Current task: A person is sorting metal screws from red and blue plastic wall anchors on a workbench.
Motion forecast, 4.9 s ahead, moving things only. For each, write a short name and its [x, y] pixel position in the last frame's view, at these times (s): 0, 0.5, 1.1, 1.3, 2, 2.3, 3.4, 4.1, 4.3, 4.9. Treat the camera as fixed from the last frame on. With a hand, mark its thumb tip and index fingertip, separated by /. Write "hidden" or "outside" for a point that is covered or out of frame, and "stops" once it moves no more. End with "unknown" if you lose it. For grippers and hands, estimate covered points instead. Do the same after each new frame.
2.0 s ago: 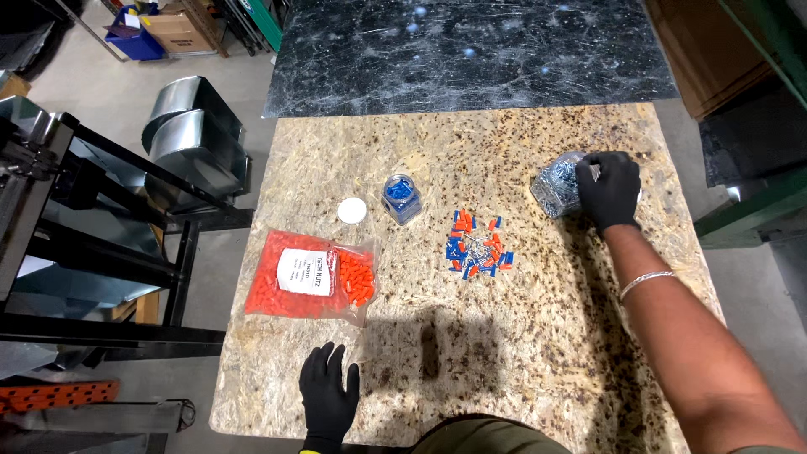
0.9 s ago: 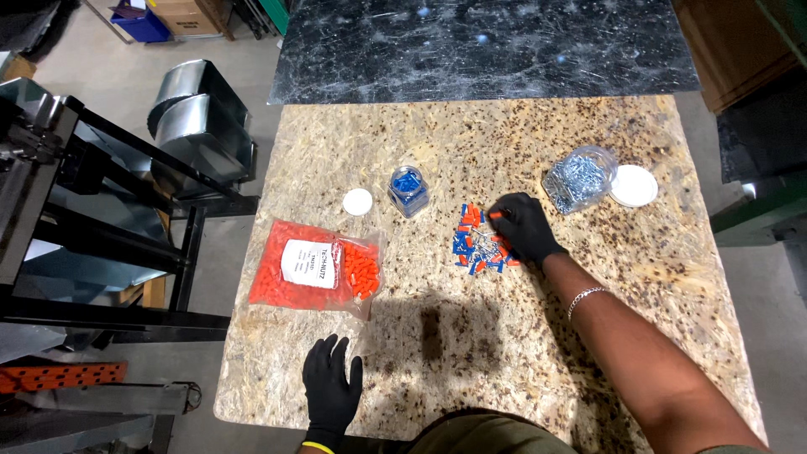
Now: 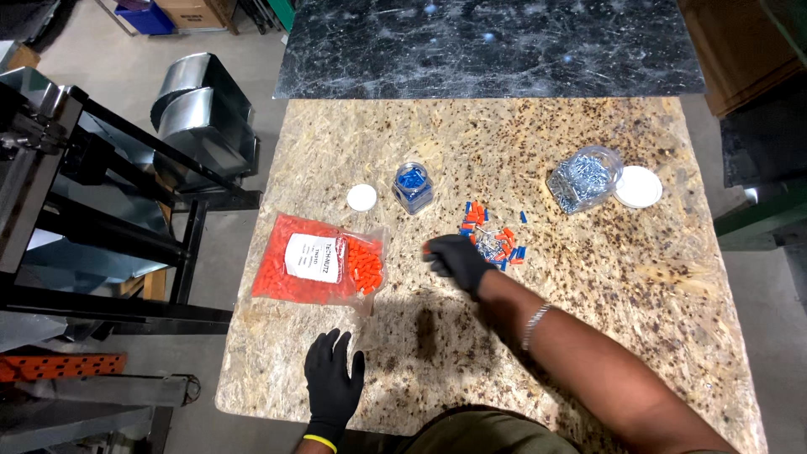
right hand: [424, 245]/[428, 255] [441, 230]/[436, 241] [493, 234]/[493, 229] [491, 234]/[493, 234] [492, 232]/[499, 242] [500, 205]/[495, 212] [576, 147]/[572, 154] [478, 232]/[486, 238] [484, 231]/[488, 239] [494, 215]/[490, 215]

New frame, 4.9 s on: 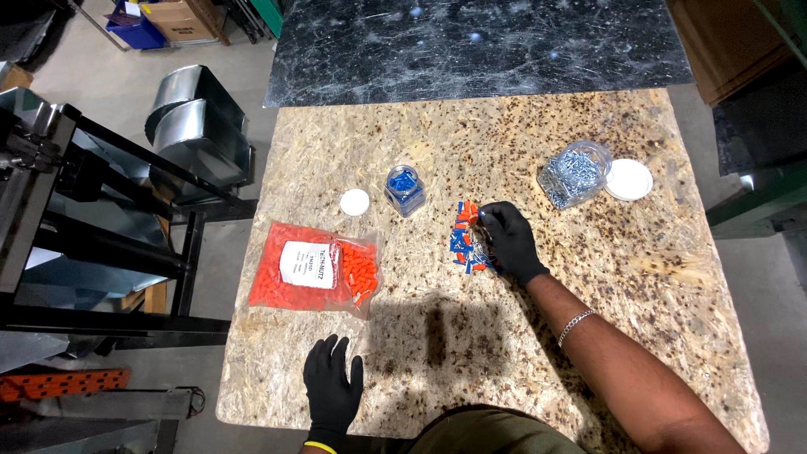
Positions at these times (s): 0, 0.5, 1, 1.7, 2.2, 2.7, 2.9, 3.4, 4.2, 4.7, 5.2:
pile of mixed screws and red and blue anchors: [469, 242] [469, 242] [469, 242] [488, 240] stops
pinch of metal screws: [483, 214] [590, 161] hidden hidden hidden hidden hidden hidden hidden hidden hidden
right hand: [485, 214]/[482, 214] [581, 150]/[576, 158] [504, 214]/[499, 203] [479, 225]/[477, 227] [522, 245]/[518, 236] [517, 219]/[510, 211] [507, 214]/[510, 220] [494, 208]/[493, 222] [421, 166]/[435, 180] [512, 199]/[518, 208] [515, 221]/[502, 214]

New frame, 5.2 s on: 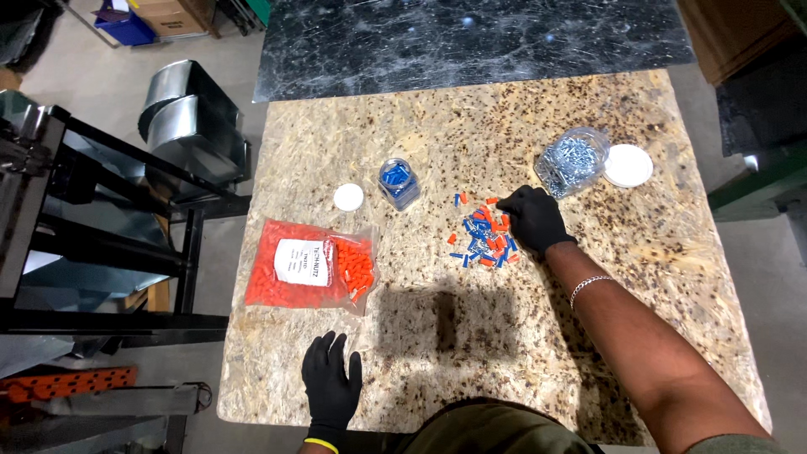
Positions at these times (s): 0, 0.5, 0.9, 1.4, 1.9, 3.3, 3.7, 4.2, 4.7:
blue plastic anchor: hidden hidden [502, 201] [430, 169] hidden hidden hidden hidden hidden
red plastic anchor: [492, 201] [492, 201] [492, 201] hidden hidden [490, 190] [461, 216] hidden hidden
right hand: [511, 211]/[497, 204] [513, 206]/[509, 211] [503, 207]/[497, 210] [429, 167]/[440, 182] [474, 162]/[465, 159] [489, 194]/[488, 187] [461, 213]/[474, 248] [400, 241]/[415, 258] [515, 214]/[502, 205]

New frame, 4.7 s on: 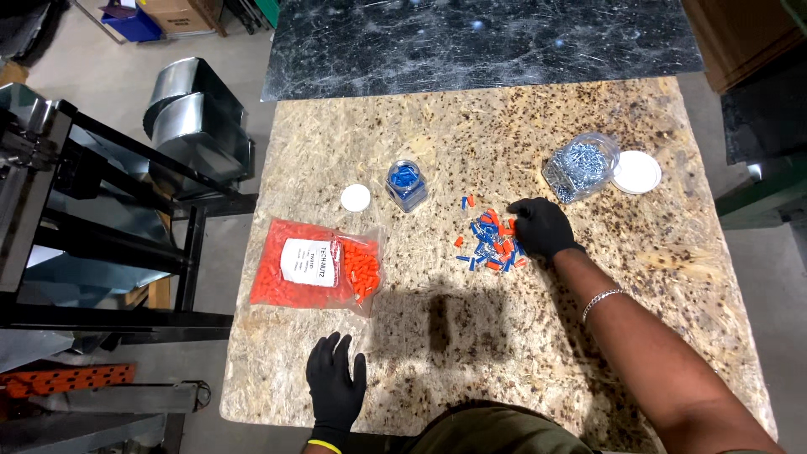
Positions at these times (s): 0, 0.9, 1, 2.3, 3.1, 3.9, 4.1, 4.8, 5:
right hand: [522, 219]/[509, 210] [513, 216]/[510, 219] [516, 213]/[506, 212] [492, 221]/[488, 224] [495, 234]/[505, 247] [479, 228]/[488, 239] [479, 231]/[484, 236] [503, 209]/[500, 214] [506, 207]/[503, 207]

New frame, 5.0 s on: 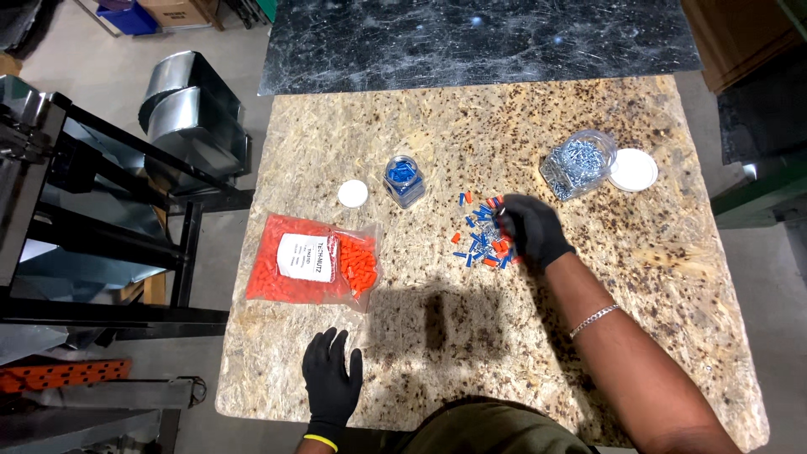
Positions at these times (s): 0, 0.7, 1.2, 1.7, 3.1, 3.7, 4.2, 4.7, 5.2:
pinch of metal screws: hidden hidden hidden hidden [498, 213] [587, 150] hidden hidden hidden
right hand: [502, 204]/[499, 204] [562, 151]/[563, 145] [478, 227]/[488, 235] [474, 223]/[477, 222] [507, 211]/[507, 203] [589, 150]/[589, 144] [516, 204]/[508, 210] [492, 240]/[482, 223] [481, 261]/[484, 237]

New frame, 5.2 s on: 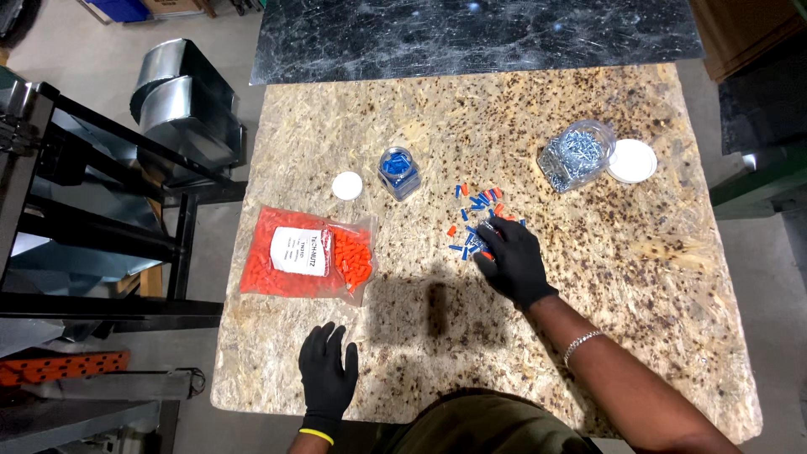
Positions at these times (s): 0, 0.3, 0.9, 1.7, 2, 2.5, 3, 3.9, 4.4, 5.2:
pile of mixed screws and red and blue anchors: [478, 228] [469, 230] [455, 243] [455, 243] [455, 243] [455, 243] [466, 242] [481, 226] stops
right hand: [477, 254]/[480, 229] [479, 231]/[479, 221] [471, 213]/[467, 208] [419, 156]/[417, 154] [414, 150]/[428, 158] [505, 180]/[499, 178] [454, 212]/[447, 194] [499, 209]/[489, 204] [514, 221]/[511, 213] [466, 214]/[460, 224]

